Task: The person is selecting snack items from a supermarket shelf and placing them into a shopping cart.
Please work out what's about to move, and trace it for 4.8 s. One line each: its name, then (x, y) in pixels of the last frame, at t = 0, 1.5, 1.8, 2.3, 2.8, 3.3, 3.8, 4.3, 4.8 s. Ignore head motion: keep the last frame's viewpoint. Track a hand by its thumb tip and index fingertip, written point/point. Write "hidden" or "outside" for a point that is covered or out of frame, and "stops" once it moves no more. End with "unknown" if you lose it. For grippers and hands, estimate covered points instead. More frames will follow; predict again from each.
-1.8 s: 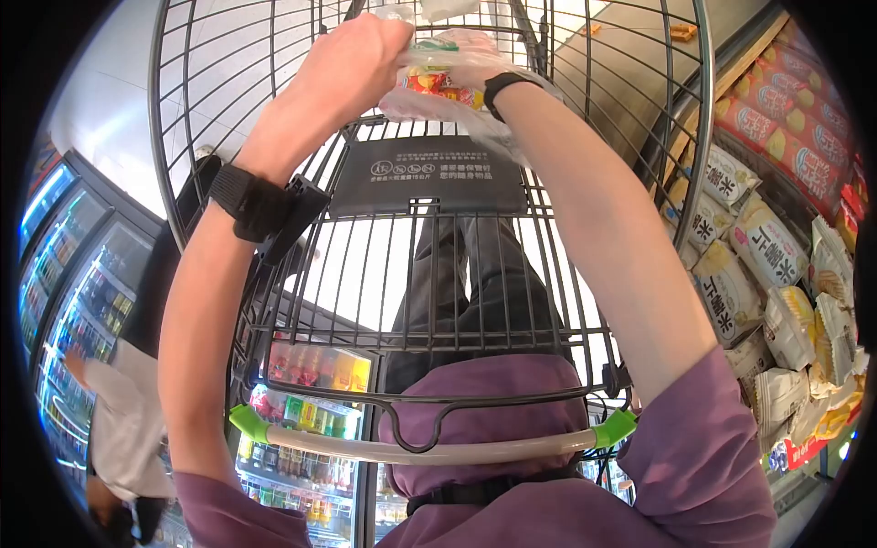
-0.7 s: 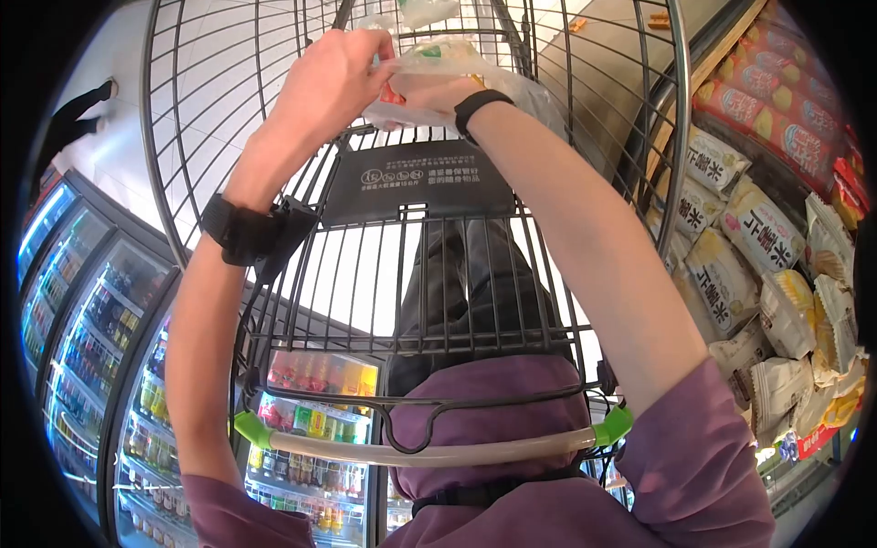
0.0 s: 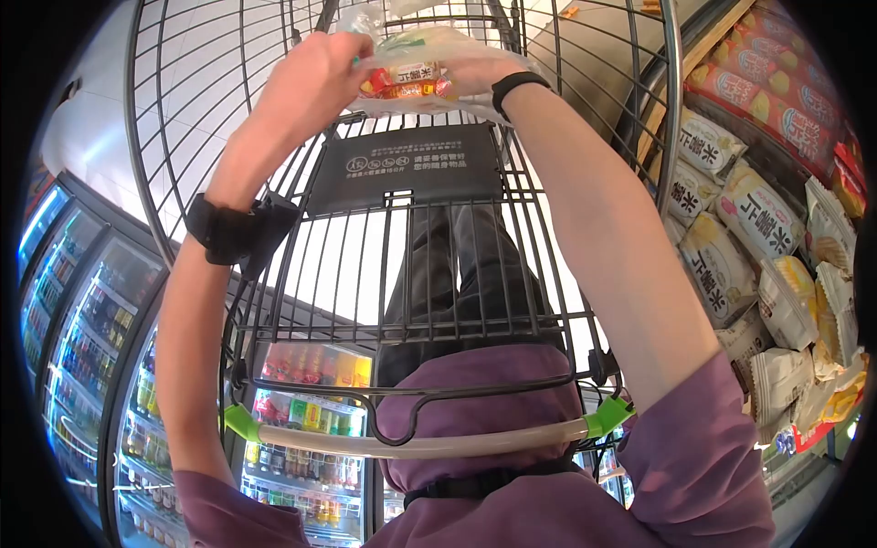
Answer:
wire shopping cart with green corners: (404, 164) (404, 164) (416, 150) (422, 219) (466, 284) (484, 366) (505, 423) (543, 438) (588, 450)
left hand: (370, 61)/(361, 54) (413, 471)/(390, 437) (398, 451)/(384, 434) (397, 430)/(392, 423) (427, 418)/(401, 423) (448, 426)/(427, 440) (478, 461)/(470, 469) (524, 464)/(512, 463) (588, 450)/(582, 460)
right hand: (445, 79)/(445, 70) (455, 410)/(467, 383) (462, 465)/(478, 458) (467, 484)/(487, 459) (478, 481)/(494, 450) (494, 469)/(503, 455) (512, 453)/(519, 448) (551, 444)/(551, 441) (592, 434)/(592, 432)

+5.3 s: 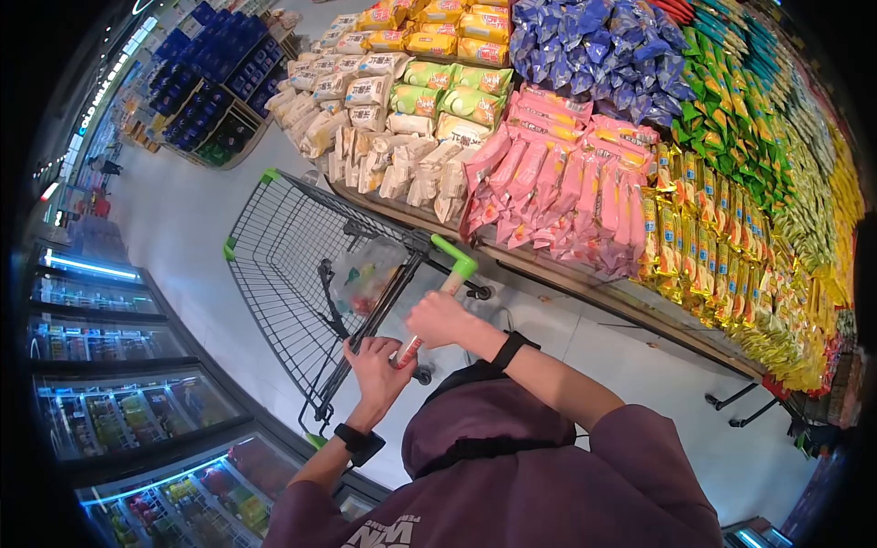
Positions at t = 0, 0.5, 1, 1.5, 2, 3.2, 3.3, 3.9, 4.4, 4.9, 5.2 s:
wire shopping cart with green corners: (329, 288) (346, 300) (367, 304) (378, 288) stops
blue sachima snack packet: hidden hidden hidden hidden hidden (670, 87) (674, 86) (741, 109) (687, 134) (700, 165) (708, 160)
left hand: (411, 360)/(400, 351) (446, 367)/(430, 361) (475, 341)/(464, 338) (600, 104)/(584, 110) (680, 99)/(666, 85) (685, 116)/(667, 77) (679, 109)/(664, 71) (693, 83)/(695, 100) (688, 118)/(674, 106) (701, 170)/(675, 131) (696, 173)/(676, 125)
right hand: (430, 334)/(429, 325) (455, 342)/(455, 332) (471, 348)/(469, 338) (601, 343)/(602, 327) (693, 94)/(695, 94) (675, 67)/(679, 80) (679, 67)/(680, 73) (772, 125)/(768, 146) (719, 187)/(711, 172) (737, 177)/(726, 161) (731, 200)/(735, 167)

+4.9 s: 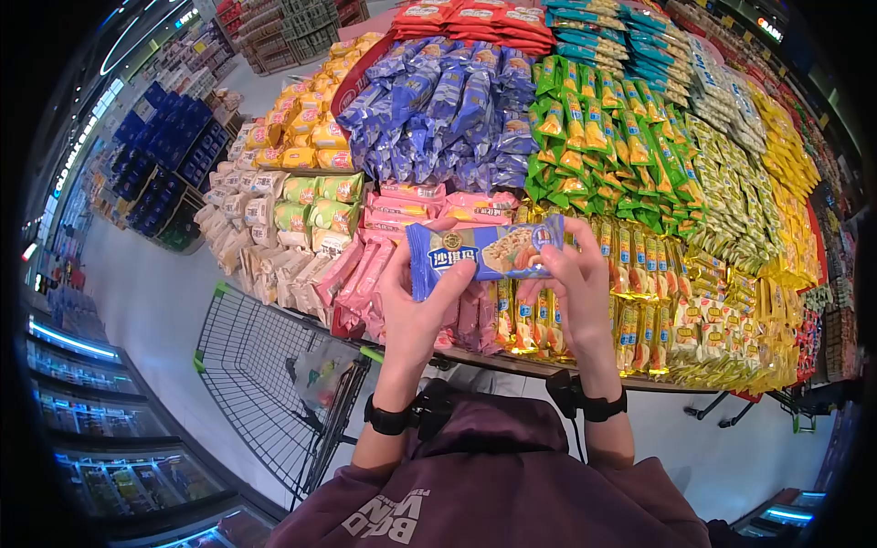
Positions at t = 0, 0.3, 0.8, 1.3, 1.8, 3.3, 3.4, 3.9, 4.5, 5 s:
blue sachima snack packet: (485, 253) (485, 249) (489, 270) (495, 272) (497, 266) (476, 270) (473, 276) (495, 272) (488, 273) (496, 267)
left hand: (469, 266)/(450, 226) (460, 273)/(435, 226) (460, 289)/(446, 247) (467, 290)/(455, 260) (469, 287)/(455, 240) (467, 284)/(449, 256) (467, 286)/(448, 256) (473, 290)/(439, 248) (474, 300)/(439, 249) (440, 251)/(441, 223)
right hand: (543, 249)/(542, 226) (529, 282)/(540, 237) (530, 291)/(538, 257) (540, 293)/(547, 264) (535, 292)/(548, 248) (516, 291)/(541, 241) (514, 297)/(532, 252) (518, 300)/(539, 254) (520, 294)/(537, 246) (533, 282)/(559, 225)

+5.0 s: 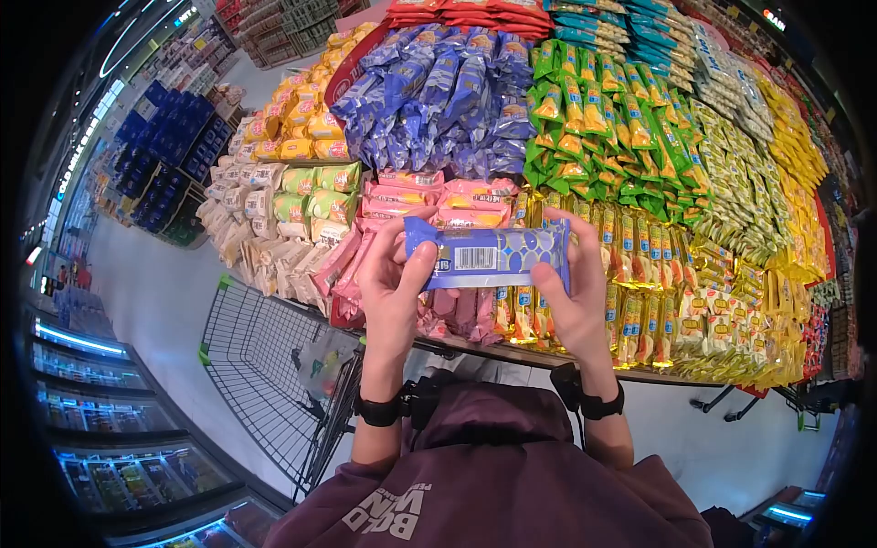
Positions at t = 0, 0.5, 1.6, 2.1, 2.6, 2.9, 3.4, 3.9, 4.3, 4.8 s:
blue sachima snack packet: (486, 255) (484, 251) (448, 263) (499, 249) (460, 259) (457, 270) (449, 276) (392, 277) (412, 289) (409, 313)
left hand: (427, 238)/(429, 210) (441, 252)/(432, 215) (417, 217)/(418, 208) (471, 260)/(458, 240) (461, 266)/(449, 243) (460, 282)/(447, 256) (453, 290)/(440, 272) (395, 286)/(388, 273) (418, 302)/(406, 283) (415, 328)/(401, 307)
right hand: (526, 270)/(554, 210) (510, 284)/(545, 207) (479, 343)/(496, 252) (552, 253)/(554, 221) (478, 314)/(490, 266) (480, 311)/(492, 265) (484, 312)/(499, 272) (573, 265)/(581, 242) (535, 50)/(552, 40) (492, 53)/(517, 54)

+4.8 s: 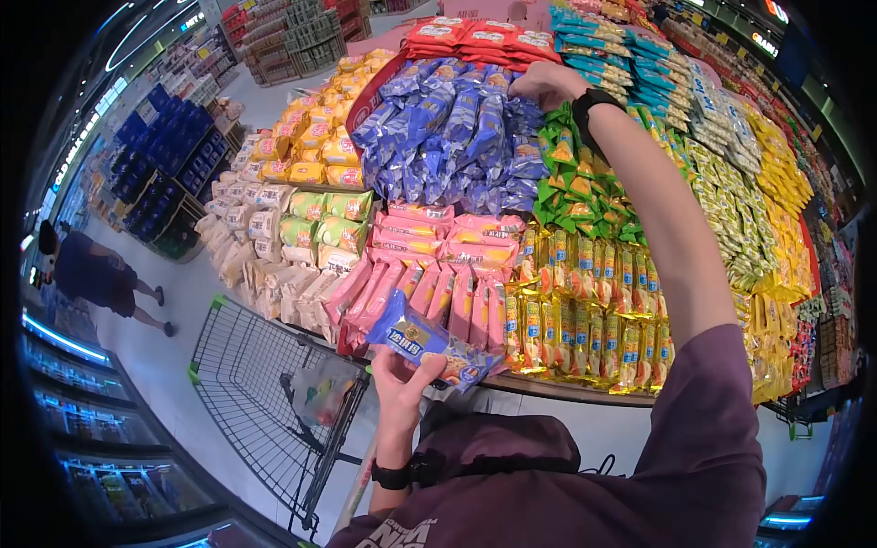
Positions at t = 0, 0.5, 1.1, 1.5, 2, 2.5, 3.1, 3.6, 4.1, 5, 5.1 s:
blue sachima snack packet: (432, 344) (452, 333) (483, 324) (468, 324) (456, 336) (462, 328) (478, 308) (483, 308) (492, 315) (473, 330) (472, 329)
blue sachima snack packet: (522, 99) (545, 71) (529, 257) (519, 257) (519, 263) (510, 269) (512, 261) (513, 262) (516, 267) (490, 307) (490, 306)
left hand: (439, 358)/(424, 337) (453, 339)/(433, 315) (488, 325)/(468, 298) (476, 330)/(456, 301) (483, 345)/(463, 308) (450, 327)/(466, 297) (461, 305)/(480, 307) (491, 328)/(489, 309) (503, 338)/(504, 328) (481, 327)/(480, 306) (477, 329)/(474, 306)
right hand: (509, 93)/(531, 95) (549, 68)/(555, 69) (577, 249)/(541, 263) (563, 244)/(527, 261) (565, 248)/(528, 263) (550, 252)/(510, 258) (554, 246)/(516, 257) (555, 248)/(520, 255) (558, 254)/(522, 263) (515, 337)/(521, 294) (521, 336)/(519, 296)

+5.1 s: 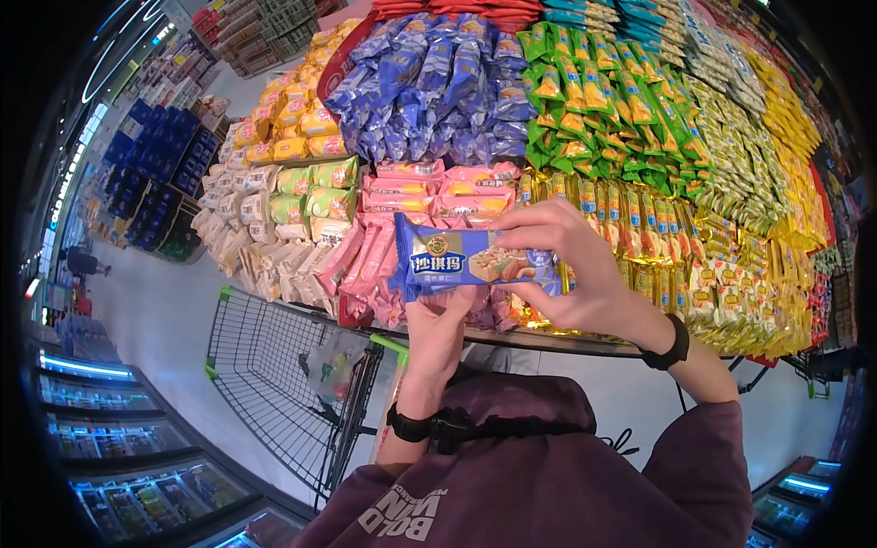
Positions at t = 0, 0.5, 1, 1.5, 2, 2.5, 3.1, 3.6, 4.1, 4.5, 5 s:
blue sachima snack packet: (463, 284) (475, 291) (455, 298) (348, 371) (299, 390) (307, 360) (326, 369) (320, 369) hidden hidden hidden
blue sachima snack packet: (477, 256) (488, 253) (487, 283) (368, 355) (302, 376) (306, 352) (326, 363) (321, 363) hidden hidden hidden
left hand: (468, 284)/(464, 259) (485, 307)/(473, 268) (489, 315)/(464, 276) (375, 379)/(353, 339) (252, 411)/(250, 403) (313, 362)/(303, 357) (304, 368)/(306, 362) (302, 379)/(301, 380) (294, 370)/(300, 375) (292, 372)/(296, 373) (290, 382)/(289, 374)
right hand: (515, 287)/(504, 241) (513, 294)/(512, 225) (496, 335)/(498, 261) (384, 411)/(390, 356) (311, 405)/(316, 370) (325, 353)/(320, 345) (331, 370)/(330, 364) (310, 358)/(312, 362) (334, 377)/(339, 369) (331, 375)/(320, 371) (330, 374)/(319, 370)

